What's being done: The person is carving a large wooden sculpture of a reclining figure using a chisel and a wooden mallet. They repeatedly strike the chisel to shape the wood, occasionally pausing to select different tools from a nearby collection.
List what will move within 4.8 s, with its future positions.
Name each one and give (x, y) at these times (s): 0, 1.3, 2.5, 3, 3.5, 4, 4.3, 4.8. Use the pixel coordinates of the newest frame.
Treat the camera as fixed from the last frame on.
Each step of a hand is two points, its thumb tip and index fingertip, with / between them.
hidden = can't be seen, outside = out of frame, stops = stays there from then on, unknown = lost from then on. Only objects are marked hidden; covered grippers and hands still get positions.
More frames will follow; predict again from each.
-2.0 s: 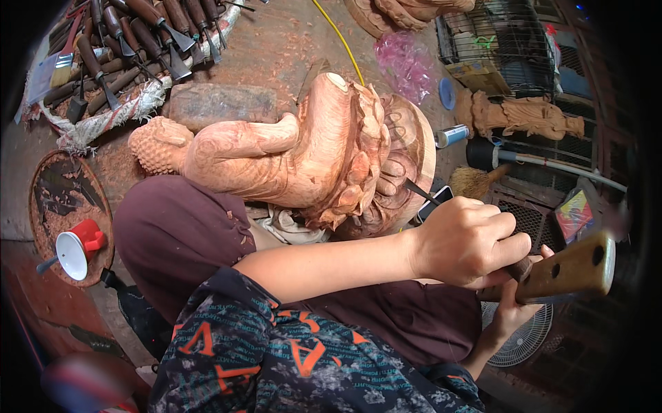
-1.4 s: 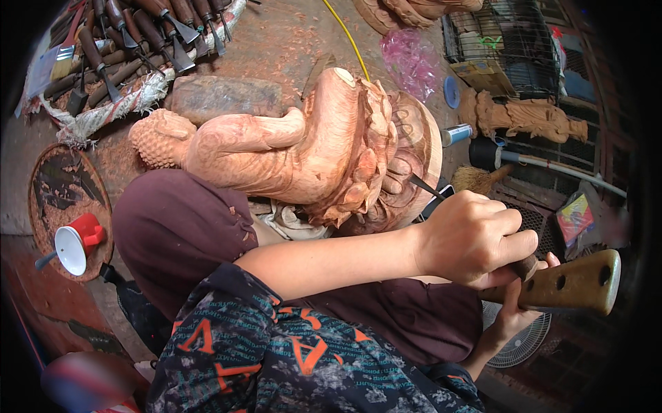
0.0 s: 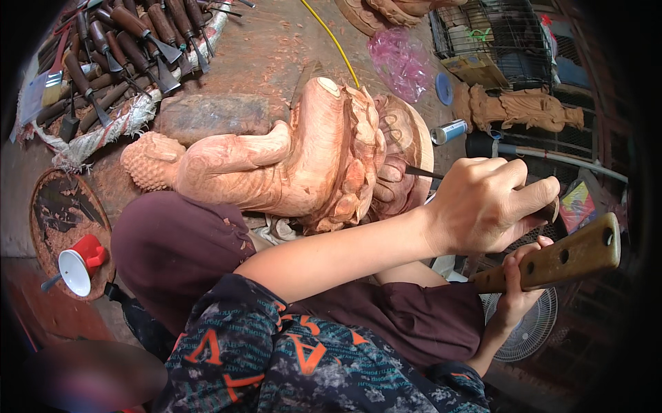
flat wooden mallet with holes: (553, 262) (567, 191) (581, 151) (581, 121) (540, 124) (523, 139) (568, 136) outside
narrow gouge with brown wooden handle: (481, 191) (476, 164) (459, 98) (450, 84) (423, 106) (392, 139) (366, 141) (340, 141)
left hand: (534, 225)/(550, 187) (537, 176)/(536, 133) (511, 98)/(490, 93) (492, 74)/(487, 71) (473, 50)/(477, 46) (318, 56)/(392, 62) (309, 75)/(369, 81) (298, 75)/(340, 82)
right hand: (509, 259)/(539, 235) (553, 228)/(574, 201) (537, 190)/(551, 178) (554, 162)/(564, 116) (537, 174)/(551, 122) (503, 182)/(522, 124) (516, 190)/(542, 81) (522, 218)/(544, 141)

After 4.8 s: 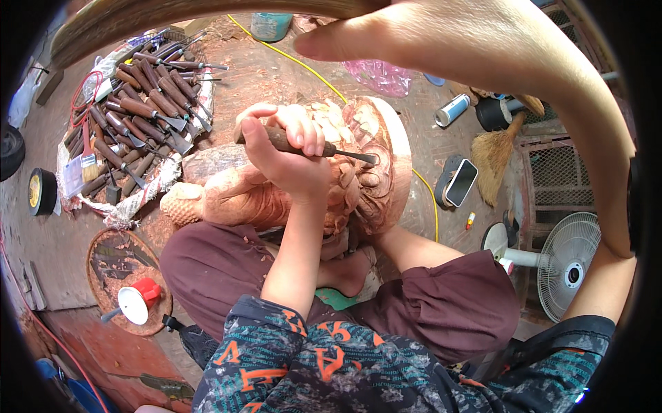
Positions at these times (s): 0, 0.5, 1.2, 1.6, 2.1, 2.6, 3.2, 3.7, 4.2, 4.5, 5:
flat wooden mallet with holes: (207, 12) (495, 69) (466, 37) (481, 63) (498, 85) (491, 68) (510, 82) (529, 102) (529, 99) (508, 111) (500, 86)
narrow gouge with brown wooden handle: (305, 146) (374, 92) (379, 93) (393, 95) (378, 92) (388, 89) (415, 88) (414, 77) (405, 80) (391, 89) (400, 87)
left hand: (259, 113)/(289, 106) (366, 23)/(374, 42) (390, 35)/(385, 49) (416, 38)/(408, 54) (390, 30)/(381, 37) (408, 38)/(398, 41) (451, 55)/(442, 51) (458, 34)/(447, 33) (434, 41)/(415, 31) (407, 38)/(378, 30) (432, 46)/(425, 48)
right hand: (465, 140)/(459, 61) (455, 55)/(459, 47) (465, 63)/(450, 35) (479, 89)/(466, 56) (477, 69)/(472, 51) (476, 79)/(468, 48) (498, 105)/(495, 72) (505, 134)/(509, 97) (506, 121)/(508, 85) (491, 110)/(489, 83) (490, 108)/(490, 66)

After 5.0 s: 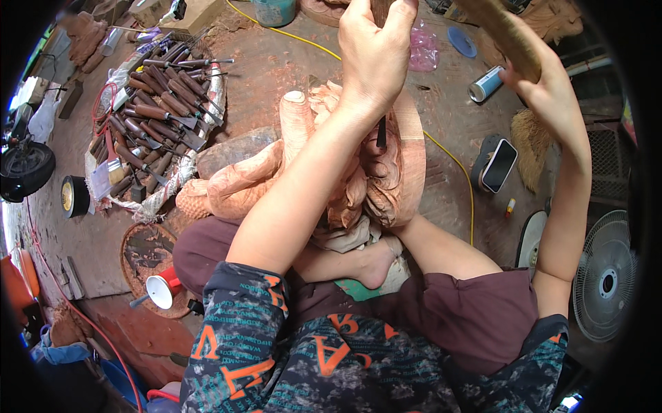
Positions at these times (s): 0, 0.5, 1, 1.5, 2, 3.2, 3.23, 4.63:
flat wooden mallet with holes: (512, 43) (518, 52) (534, 66) (529, 81) (597, 164) (514, 313) (519, 325) (605, 270)
narrow gouge with brown wooden handle: (383, 57) (394, 54) (422, 73) (436, 99) (477, 206) (412, 229) (412, 227) (473, 201)
left hand: (410, 0)/(404, 6) (442, 14)/(429, 2) (474, 48)/(458, 34) (483, 87)/(471, 69) (513, 276)/(530, 260) (466, 272)/(437, 261) (469, 271)/(436, 261) (521, 230)/(543, 215)
right hand: (504, 71)/(496, 19) (522, 90)/(519, 48) (535, 115)/(539, 62) (543, 129)/(551, 88) (552, 206)/(567, 187) (533, 246)/(545, 252) (534, 250)/(548, 256) (547, 250)/(572, 222)

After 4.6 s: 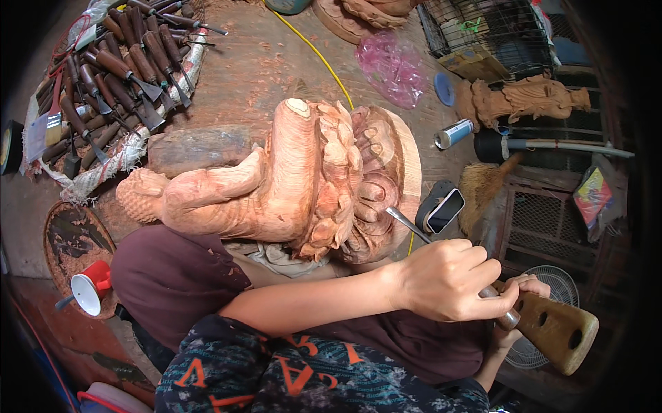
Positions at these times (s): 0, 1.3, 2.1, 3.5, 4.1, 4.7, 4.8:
flat wooden mallet with holes: (546, 325) (549, 309) (556, 289) (546, 265) (552, 264) (433, 289) (430, 302)
narrow gouge with brown wooden handle: (453, 263) (455, 239) (461, 224) (464, 221) (468, 250) (118, 45) (101, 73)
left hand: (489, 294)/(511, 287) (484, 277)/(514, 251) (492, 266)/(529, 224) (487, 248)/(514, 214) (492, 279)/(526, 242) (131, 43)/(115, 22) (112, 67)/(92, 53)
right hand: (500, 306)/(522, 286) (506, 293)/(528, 280) (516, 283)/(556, 257) (509, 266)/(540, 239) (506, 268)/(541, 238) (444, 306)/(440, 280) (442, 313)/(431, 292)

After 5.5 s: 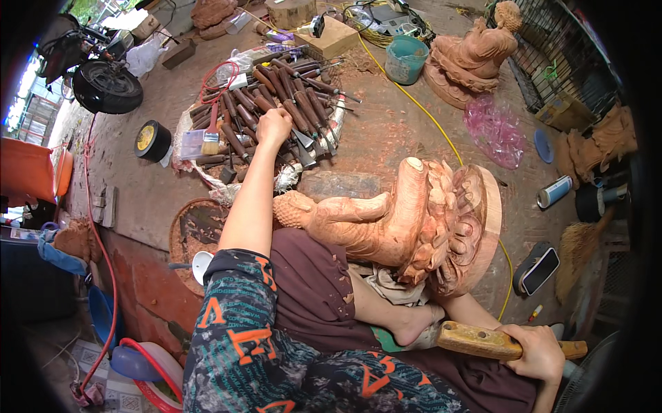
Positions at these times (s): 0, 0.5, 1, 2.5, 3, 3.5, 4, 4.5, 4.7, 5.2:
short chisel with reddish-brown handle: hidden hidden hidden hidden hidden hidden (252, 139) (248, 121) (239, 115) (237, 112)
left hand: (285, 116)/(286, 117) (289, 122)/(284, 122) (271, 101)/(271, 97) (248, 163)/(248, 160) (235, 166)/(234, 161) (271, 166)/(269, 161) (253, 162)/(249, 157) (261, 122)/(257, 116) (237, 133)/(233, 128) (268, 111)/(264, 111)

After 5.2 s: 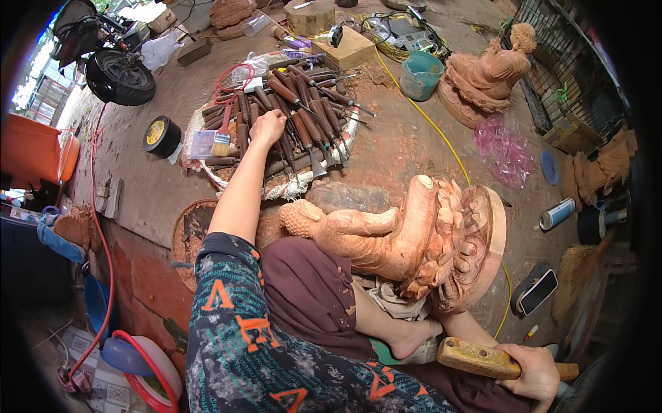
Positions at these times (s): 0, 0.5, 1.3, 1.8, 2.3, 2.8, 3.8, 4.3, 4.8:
flat wooden mallet with holes: (494, 363) (495, 362) (498, 362) (497, 363) (496, 365) (497, 364) (497, 366) (496, 366) (509, 341)
short chisel with reddish-brown handle: (254, 114) (254, 114) (249, 102) (247, 106) (247, 106) (247, 106) (247, 106) (247, 106) hidden
left hand: (282, 117)/(279, 116) (289, 106)/(287, 106) (255, 118)/(252, 112) (292, 141)/(289, 135) (285, 117)/(285, 114) (276, 117)/(273, 113) (283, 122)/(288, 116) (267, 161)/(272, 161) (278, 145)/(274, 142)
right hand: (494, 386)/(500, 353) (501, 383)/(503, 348) (502, 383)/(504, 347) (498, 385)/(503, 351) (496, 387)/(503, 353) (495, 387)/(502, 353) (498, 388)/(505, 354) (502, 382)/(504, 351) (510, 365)/(523, 329)

